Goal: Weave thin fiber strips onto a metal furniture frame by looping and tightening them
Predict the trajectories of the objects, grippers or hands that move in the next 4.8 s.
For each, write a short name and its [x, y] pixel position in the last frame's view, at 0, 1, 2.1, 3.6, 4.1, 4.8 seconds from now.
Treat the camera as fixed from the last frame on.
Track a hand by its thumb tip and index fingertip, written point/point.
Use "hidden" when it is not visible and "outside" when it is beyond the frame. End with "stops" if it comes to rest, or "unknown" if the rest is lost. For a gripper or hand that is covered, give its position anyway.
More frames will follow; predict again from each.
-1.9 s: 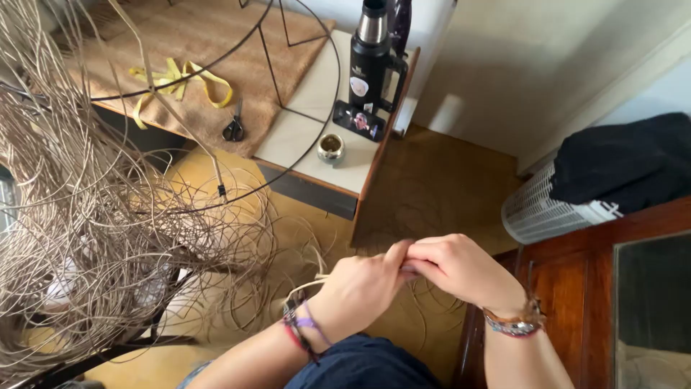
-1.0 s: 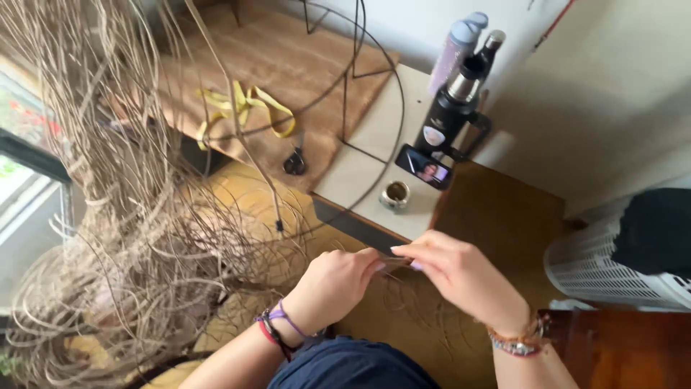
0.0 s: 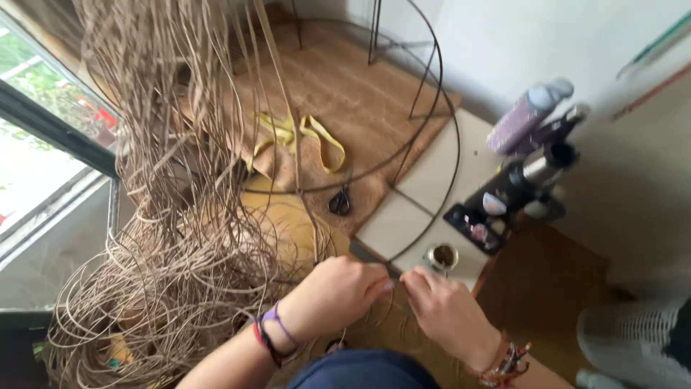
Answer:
tan fiber strip: [396, 281] [263, 76] [266, 10] [296, 11] [294, 92] [279, 110]
left hand: [391, 284]/[371, 291] [258, 76]/[264, 43] [271, 32]/outside outside [286, 153]/[285, 162] [232, 259]/[238, 258]
right hand: [406, 289]/[409, 290] [299, 66]/[290, 63] [280, 2]/[276, 8] [302, 54]/[316, 41] [299, 75]/[299, 71] [293, 65]/[292, 64]

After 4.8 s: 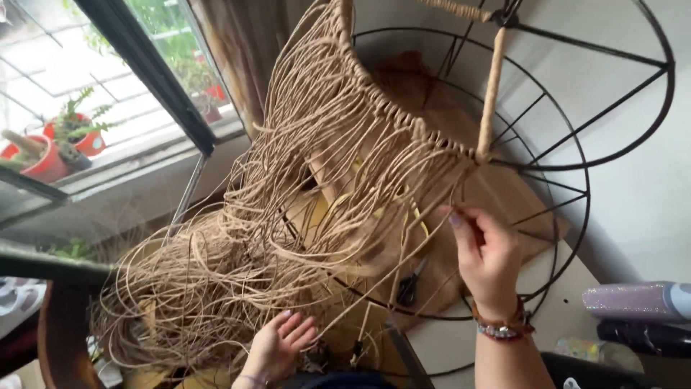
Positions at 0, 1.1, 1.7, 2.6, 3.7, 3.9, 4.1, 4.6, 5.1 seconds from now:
tan fiber strip: [416, 251] [441, 260] [481, 204] [478, 211] [470, 221] [481, 212] [472, 211] [441, 204] [441, 206]
left hand: [287, 316]/[291, 313] [315, 275]/[313, 296] [426, 219]/[459, 171] [427, 241]/[445, 178] [399, 234]/[421, 199] [412, 227]/[395, 229] [281, 215]/[261, 195] [285, 189]/[272, 200] [287, 187]/[274, 190]
right hand: [452, 217]/[449, 209] [490, 221]/[477, 231] [485, 218]/[470, 231] [476, 227]/[470, 249] [466, 230]/[461, 247] [474, 223]/[470, 253] [474, 226]/[470, 254] [476, 227]/[469, 254] [479, 232]/[473, 218]

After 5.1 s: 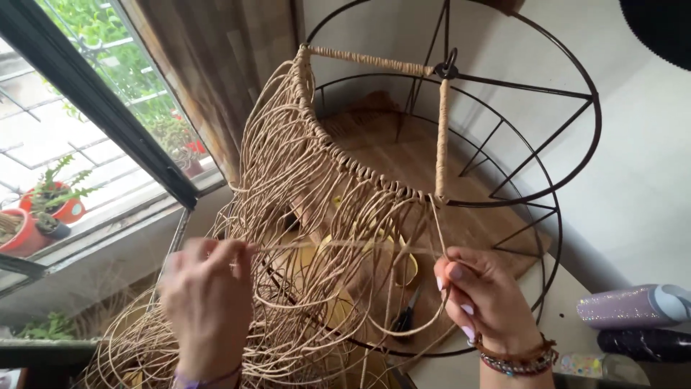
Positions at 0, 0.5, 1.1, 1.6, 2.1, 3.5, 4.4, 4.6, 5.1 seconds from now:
tan fiber strip: [410, 250] [419, 254] [427, 232] [432, 218] [428, 219] [383, 248] [376, 264] [381, 264] hidden
left hand: [258, 247]/[246, 251] [390, 279]/[378, 268] [398, 312]/[444, 294] [373, 110]/[373, 166] [374, 75]/[372, 125] [329, 313]/[359, 316] [309, 341]/[318, 333] [278, 359]/[291, 370] [233, 216]/[262, 201]
right hand: [451, 271]/[442, 259] [430, 265]/[424, 287] [418, 278]/[417, 287] [443, 278]/[433, 266] [438, 278]/[424, 269] [428, 202]/[414, 169] [331, 339]/[315, 318] [313, 337]/[302, 317] [334, 342]/[312, 324]

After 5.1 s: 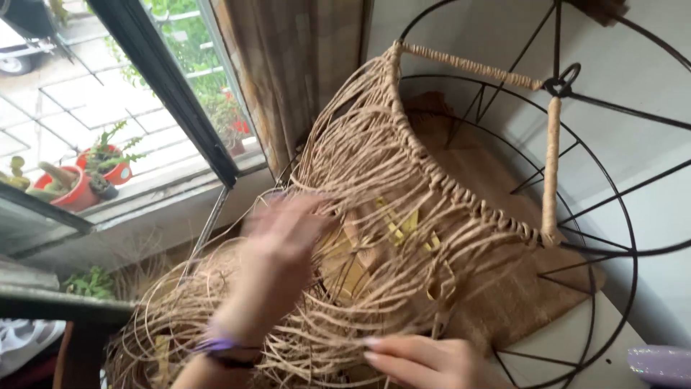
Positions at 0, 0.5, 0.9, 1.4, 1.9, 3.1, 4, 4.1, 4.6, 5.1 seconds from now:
round black metal wire frame: [529, 189] [523, 164] [522, 173] [524, 173] [521, 179] [514, 192] [519, 194] [521, 196] [527, 194] [522, 195]
bunch of long tan fiber strands: [340, 238] [359, 219] [359, 219] [359, 219] [359, 219] [359, 219] [326, 230] [333, 229] [300, 200] [326, 223]
left hand: [300, 228]/[332, 217] [444, 167]/[445, 151] [434, 161]/[391, 162] [479, 219]/[457, 202] [534, 262]/[500, 231] [516, 250]/[512, 219] [296, 244]/[245, 229] [298, 253]/[277, 224] [203, 172]/[202, 165] [361, 291]/[334, 227]
right hand: [396, 387]/[370, 359] [522, 263]/[548, 229] [523, 304]/[540, 265] [526, 282]/[547, 249] [492, 281]/[591, 241] [530, 273]/[533, 238] [511, 244]/[517, 246] [510, 244]/[514, 245] [518, 243]/[522, 241] [504, 251]/[516, 227]

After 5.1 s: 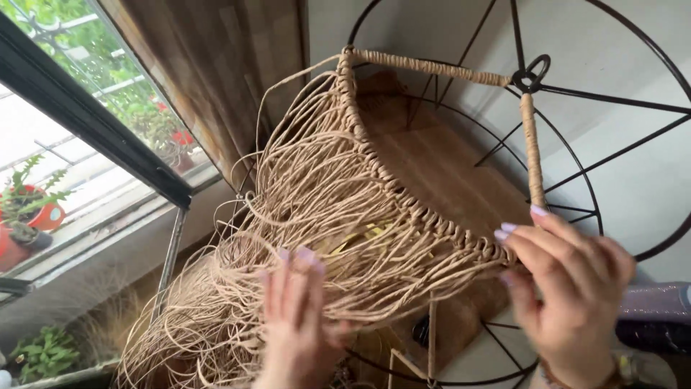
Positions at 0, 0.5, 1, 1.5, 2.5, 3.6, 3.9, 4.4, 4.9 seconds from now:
round black metal wire frame: [499, 184] outside stops
bunch of long tan fiber strands: [302, 243] outside stops
left hand: [357, 323]/[315, 264] [448, 338]/[471, 306] outside outside outside outside outside outside outside
right hand: [503, 267]/[509, 236] [450, 343]/[467, 305] outside outside outside outside outside outside outside

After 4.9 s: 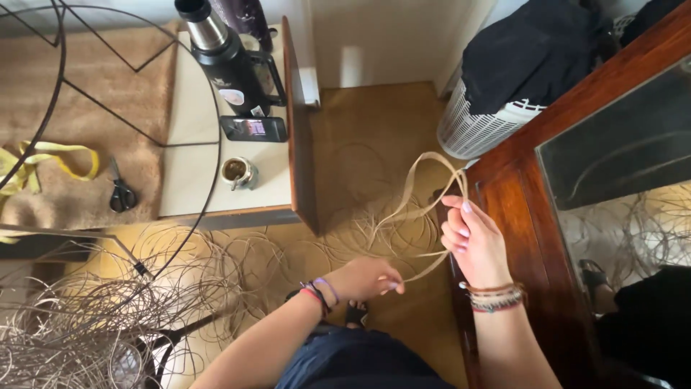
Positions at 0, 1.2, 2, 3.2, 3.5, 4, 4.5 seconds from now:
tan fiber strip: [437, 189] [443, 184] [406, 228] [388, 212] [394, 223] [426, 214] [417, 241]
left hand: [397, 285]/[403, 288] [427, 301]/[420, 323] [384, 194]/[410, 197] [407, 223]/[416, 221] [355, 208]/[368, 226] [418, 290]/[417, 295] [429, 296]/[412, 306]
right hand: [463, 206]/[442, 199] [477, 220]/[440, 203] [416, 273]/[409, 293] [421, 246]/[402, 250] [426, 249]/[411, 266] [451, 225]/[430, 251] [444, 227]/[412, 230]

